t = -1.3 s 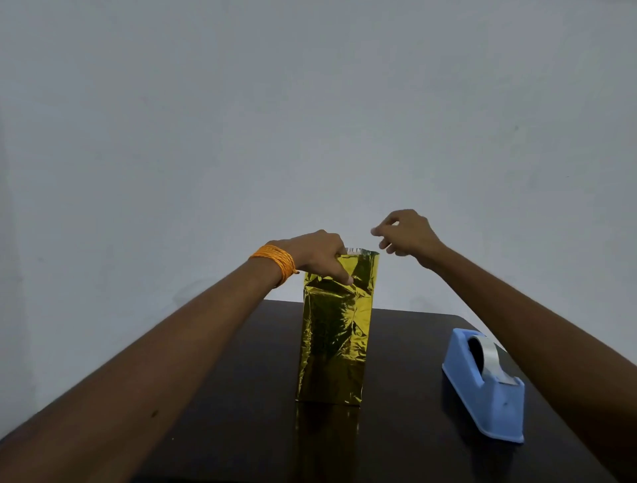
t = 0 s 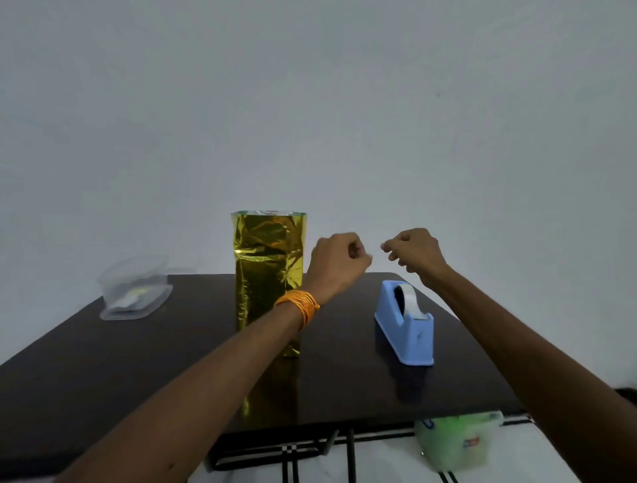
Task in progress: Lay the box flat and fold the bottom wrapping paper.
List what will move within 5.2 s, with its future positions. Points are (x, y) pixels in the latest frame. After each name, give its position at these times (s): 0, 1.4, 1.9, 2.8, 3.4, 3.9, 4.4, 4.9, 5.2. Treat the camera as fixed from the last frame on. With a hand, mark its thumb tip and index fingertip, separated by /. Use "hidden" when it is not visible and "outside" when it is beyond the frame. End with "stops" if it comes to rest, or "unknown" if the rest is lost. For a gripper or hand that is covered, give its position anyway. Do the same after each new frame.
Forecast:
box wrapped in gold foil paper: (269, 279) (269, 279) (269, 279) (269, 279) (269, 279) (269, 279) (268, 289) (262, 289) (263, 292)
piece of clear tape: hidden hidden hidden (420, 323) (429, 329) (380, 264) (329, 196) (282, 196) (275, 199)
left hand: (367, 254)/(362, 259) (419, 336)/(406, 323) (420, 338)/(405, 324) (420, 338)/(406, 325) (417, 347)/(404, 321) (335, 225)/(335, 213) (273, 240)/(263, 218) (255, 196)/(261, 215) (270, 226)/(274, 228)
right hand: (385, 246)/(389, 256) (414, 307)/(420, 316) (407, 308)/(421, 314) (417, 325)/(426, 332) (428, 329)/(436, 340) (360, 256)/(358, 259) (315, 228)/(326, 199) (285, 215)/(285, 194) (285, 215)/(279, 196)

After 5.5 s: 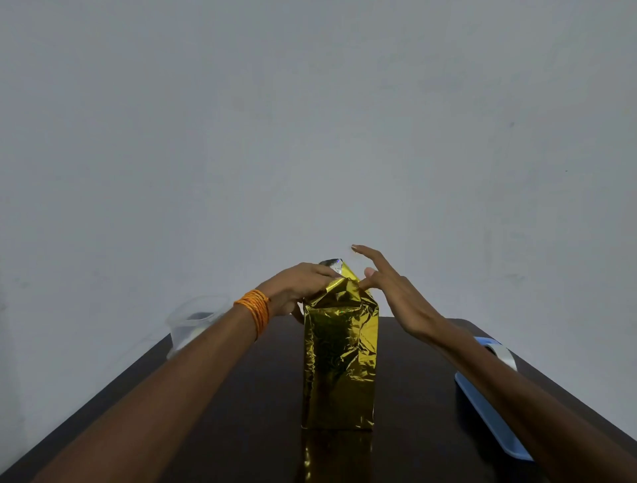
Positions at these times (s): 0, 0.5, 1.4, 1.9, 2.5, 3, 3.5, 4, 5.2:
piece of clear tape: (351, 249) (350, 250) (361, 255) (350, 259) (330, 239) (321, 254) (326, 257) (349, 262) hidden
left hand: (343, 283)/(347, 285) (347, 288)/(349, 283) (346, 293)/(347, 288) (346, 292)/(345, 287) (348, 295)/(344, 286) (350, 295)/(342, 289) (344, 293)/(339, 285) (348, 294)/(343, 288) (349, 295)/(343, 289)
right hand: (368, 266)/(353, 246) (351, 297)/(349, 249) (356, 299)/(356, 251) (355, 274)/(351, 259) (344, 274)/(330, 237) (335, 290)/(319, 255) (339, 291)/(325, 254) (342, 290)/(348, 258) (342, 296)/(354, 280)

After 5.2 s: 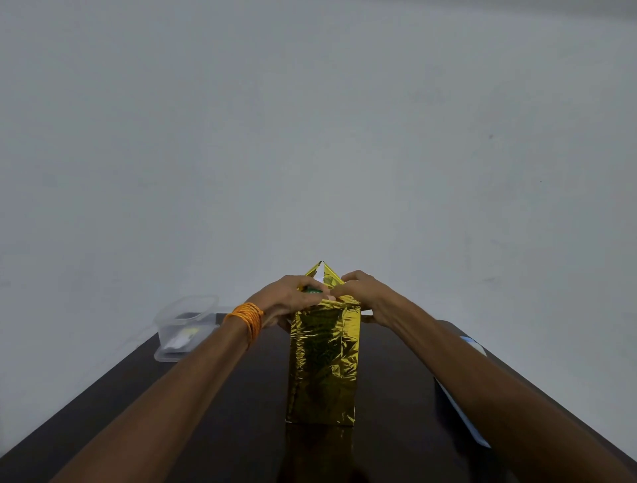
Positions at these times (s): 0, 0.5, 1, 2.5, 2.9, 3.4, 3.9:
piece of clear tape: hidden hidden hidden hidden hidden (495, 379) (498, 395)
left hand: (334, 295)/(329, 290) (335, 296)/(329, 289) (334, 294)/(330, 289) (501, 414)/(477, 393) stops
right hand: (327, 296)/(340, 282) (329, 295)/(340, 286) (344, 277)/(349, 295) (488, 378)/(500, 385) (487, 365)/(499, 376) (496, 379)/(512, 396) (504, 405)/(516, 417)

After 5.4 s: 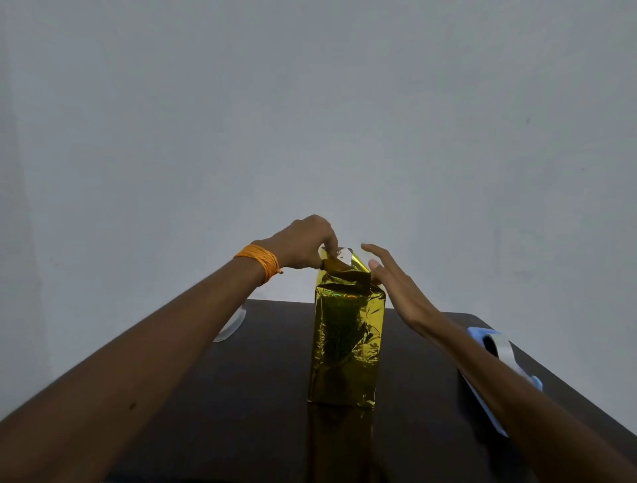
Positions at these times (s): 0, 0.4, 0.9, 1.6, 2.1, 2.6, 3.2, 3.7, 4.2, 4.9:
piece of clear tape: (362, 247) (362, 247) (365, 242) (377, 215) (373, 249) (372, 250) (376, 255) (338, 227) (330, 246) (367, 247)
left hand: (325, 267)/(330, 262) (315, 223)/(328, 219) (321, 273)/(327, 275) (324, 272)/(329, 276) (340, 276)/(344, 279) (356, 285)/(350, 274) stops
right hand: (375, 258)/(363, 243) (375, 260)/(362, 243) (363, 249)/(362, 239) (360, 232)/(375, 217) (370, 283)/(371, 250) (361, 286)/(369, 250) (379, 253)/(378, 255) (352, 265)/(339, 228) (351, 279)/(330, 246) (365, 278)/(366, 246)

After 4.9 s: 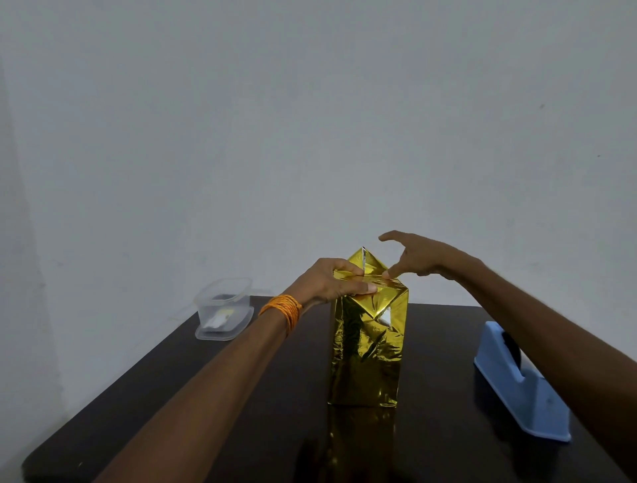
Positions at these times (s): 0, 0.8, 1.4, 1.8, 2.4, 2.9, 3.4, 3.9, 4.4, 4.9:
piece of clear tape: (381, 241) (380, 259) hidden hidden hidden hidden hidden hidden hidden hidden
piece of clear tape: hidden hidden hidden hidden hidden hidden hidden (555, 389) (581, 398) (468, 287)
left hand: (372, 283)/(363, 271) (374, 282)/(365, 271) (373, 283)/(366, 272) (431, 235)/(423, 242) (531, 364)/(526, 360) (553, 401)/(520, 384) (554, 399)/(523, 381) (553, 399)/(519, 384) (546, 410)/(520, 381) (446, 241)/(451, 232)
right hand: (381, 274)/(379, 240) (370, 276)/(376, 261) (406, 277)/(406, 275) (473, 295)/(471, 296) (551, 359)/(562, 378) (537, 363)/(543, 370) (547, 364)/(564, 378) (558, 389)/(562, 403) (582, 394)/(591, 414) (463, 308)/(467, 285)

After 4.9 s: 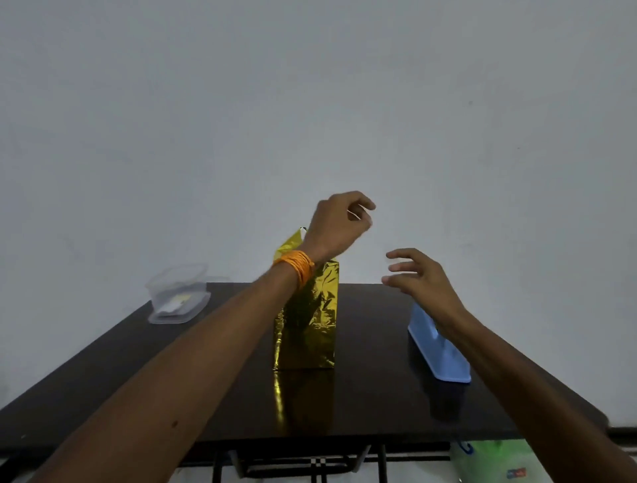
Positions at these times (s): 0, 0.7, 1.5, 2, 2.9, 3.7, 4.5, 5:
piece of clear tape: (387, 258) (331, 211) (334, 202) (330, 205) (345, 226) (346, 232) (332, 230) (333, 233)
left hand: (366, 219)/(372, 211) (315, 245)/(314, 234) (318, 227)/(314, 231) (317, 223)/(313, 231) (315, 226)/(316, 227) (312, 251)/(313, 249) (310, 240)/(307, 236) (300, 249)/(291, 230)
right hand: (383, 276)/(387, 257) (317, 247)/(330, 213) (319, 241)/(336, 203) (317, 238)/(331, 204) (333, 240)/(340, 221) (332, 252)/(341, 229) (312, 258)/(328, 228) (314, 261)/(328, 233)

